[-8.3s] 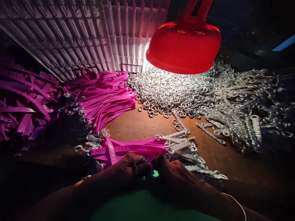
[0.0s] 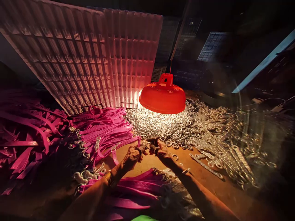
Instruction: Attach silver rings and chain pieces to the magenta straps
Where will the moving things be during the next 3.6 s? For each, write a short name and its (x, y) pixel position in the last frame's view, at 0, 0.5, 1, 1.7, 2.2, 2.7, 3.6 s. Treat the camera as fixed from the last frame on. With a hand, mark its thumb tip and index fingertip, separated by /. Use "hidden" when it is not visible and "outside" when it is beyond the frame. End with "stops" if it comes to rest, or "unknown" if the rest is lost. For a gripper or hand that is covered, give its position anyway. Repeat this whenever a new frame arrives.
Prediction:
magenta strap: (139, 145) (138, 146) (139, 147) (137, 146) (141, 143) (140, 150) (147, 205)
silver chain piece: hidden hidden hidden (148, 144) (155, 155) hidden hidden
left hand: (146, 145)/(147, 148) (146, 145)/(147, 147) (147, 150)/(147, 150) (138, 140)/(140, 144) (141, 143)/(141, 147) (146, 147)/(143, 149) (153, 208)/outside
right hand: (152, 148)/(149, 143) (150, 148)/(148, 147) (149, 151)/(148, 152) (152, 128)/(152, 129) (145, 138)/(147, 142) (145, 142)/(146, 144) (152, 220)/(151, 207)

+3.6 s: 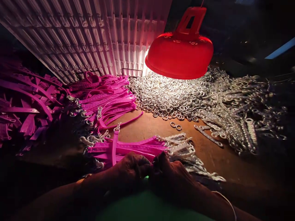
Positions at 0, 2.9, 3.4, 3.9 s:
right hand: (154, 175)/(153, 165) (165, 94)/(161, 90) (162, 89)/(159, 88) (159, 108)/(155, 108)

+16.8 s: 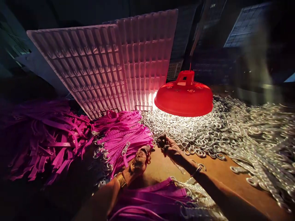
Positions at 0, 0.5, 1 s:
silver ring: (159, 142) (158, 145) (156, 149)

